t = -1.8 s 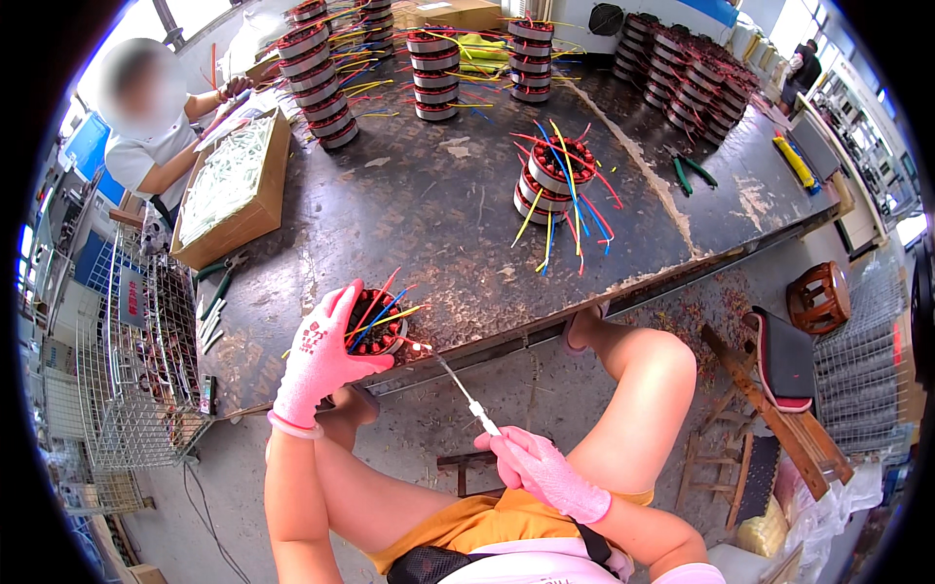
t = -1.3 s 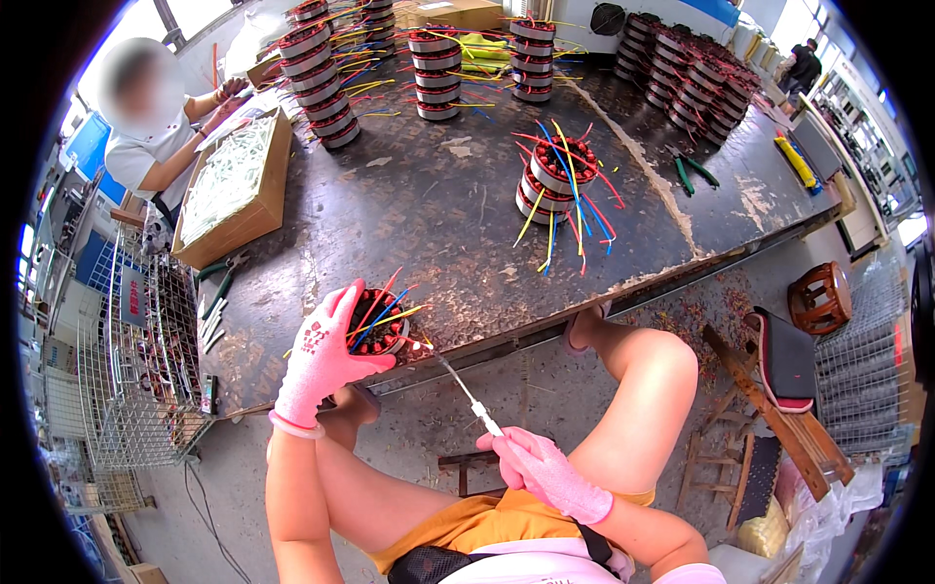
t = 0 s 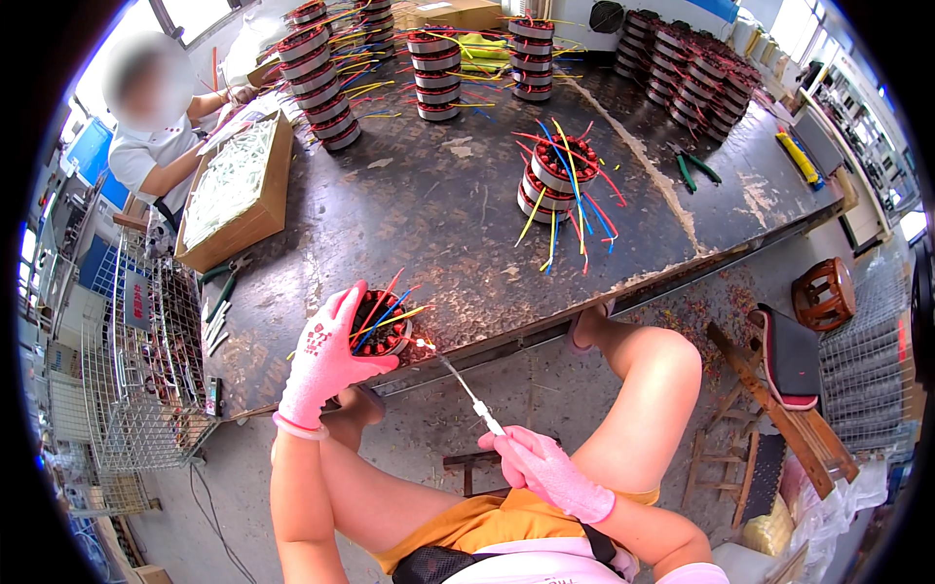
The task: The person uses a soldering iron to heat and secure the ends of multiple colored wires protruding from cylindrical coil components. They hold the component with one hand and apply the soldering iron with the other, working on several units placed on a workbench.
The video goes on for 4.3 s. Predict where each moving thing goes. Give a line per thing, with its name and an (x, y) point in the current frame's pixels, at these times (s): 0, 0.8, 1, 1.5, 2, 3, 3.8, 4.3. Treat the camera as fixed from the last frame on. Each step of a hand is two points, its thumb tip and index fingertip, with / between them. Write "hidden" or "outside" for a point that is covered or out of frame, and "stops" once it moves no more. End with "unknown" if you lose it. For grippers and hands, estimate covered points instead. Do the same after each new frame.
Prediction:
left hand: (389, 363)/(361, 283) (381, 369)/(375, 289) stops

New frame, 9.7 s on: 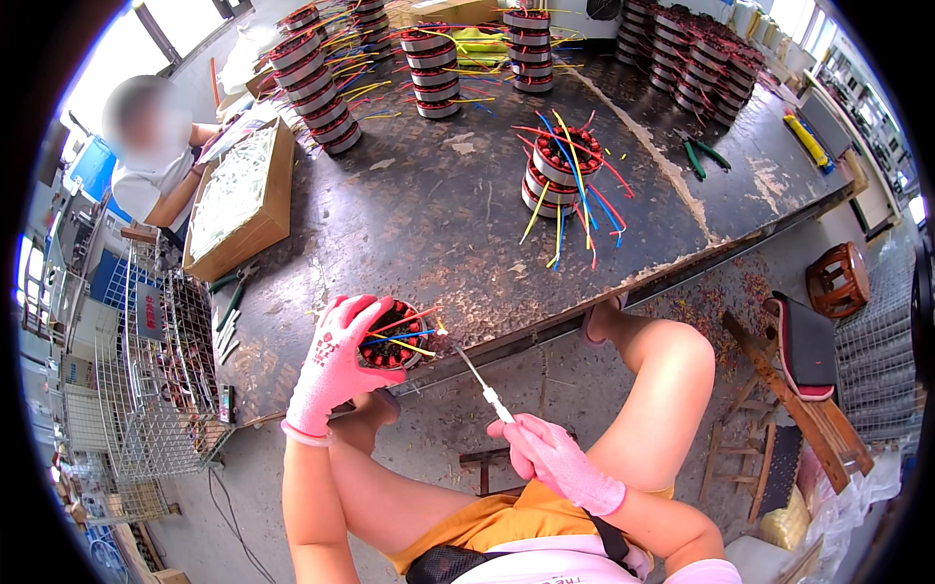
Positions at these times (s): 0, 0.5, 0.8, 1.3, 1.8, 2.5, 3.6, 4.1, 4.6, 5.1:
left hand: (392, 374)/(386, 302) (392, 374)/(387, 303) (392, 375)/(387, 303) (393, 374)/(387, 303) (394, 375)/(388, 303) (388, 380)/(398, 310) (401, 378)/(405, 300) (391, 377)/(393, 302) (390, 379)/(388, 304) unknown

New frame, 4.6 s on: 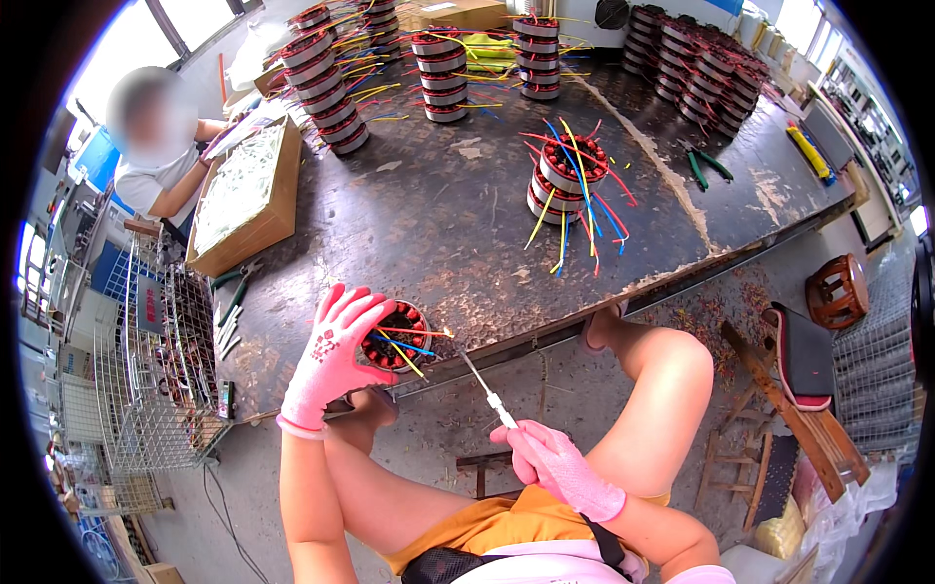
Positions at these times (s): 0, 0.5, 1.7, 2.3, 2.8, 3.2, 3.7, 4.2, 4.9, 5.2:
slim soldering torch with white handle: (494, 401) hidden (495, 398) (495, 399) (494, 398) (494, 398) (493, 398) (495, 397) (626, 360) (690, 294)
round stator coil with colored wires: (393, 337) hidden hidden (393, 336) (393, 336) (393, 336) (393, 336) (392, 335) (400, 304) (374, 276)

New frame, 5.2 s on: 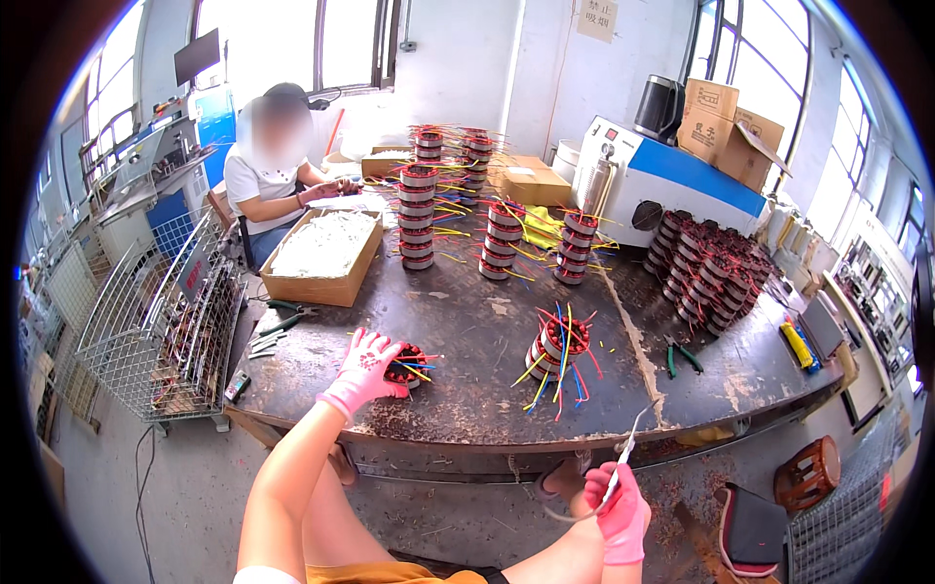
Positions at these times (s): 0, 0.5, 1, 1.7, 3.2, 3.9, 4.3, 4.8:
slim soldering torch with white handle: (628, 448) (654, 417) (649, 418) (639, 421) (474, 488) (453, 496) stops
round stator coil with colored wires: (399, 366) (403, 328) (411, 315) stops
round stator coil with colored wires: (564, 336) (564, 336) (564, 336) (558, 335) (398, 405) stops
left hand: (405, 395)/(398, 343) (413, 352)/(402, 308) (477, 324)/(473, 293) (580, 345)/(546, 290) (425, 431)/(409, 370) (395, 433)/(406, 373) (388, 435)/(403, 374) (387, 435)/(402, 374)
right hand: (625, 466)/(606, 466) (652, 438)/(637, 437) (649, 437)/(629, 440) (636, 435)/(616, 432) (478, 513)/(463, 519) (459, 522)/(446, 526) stops

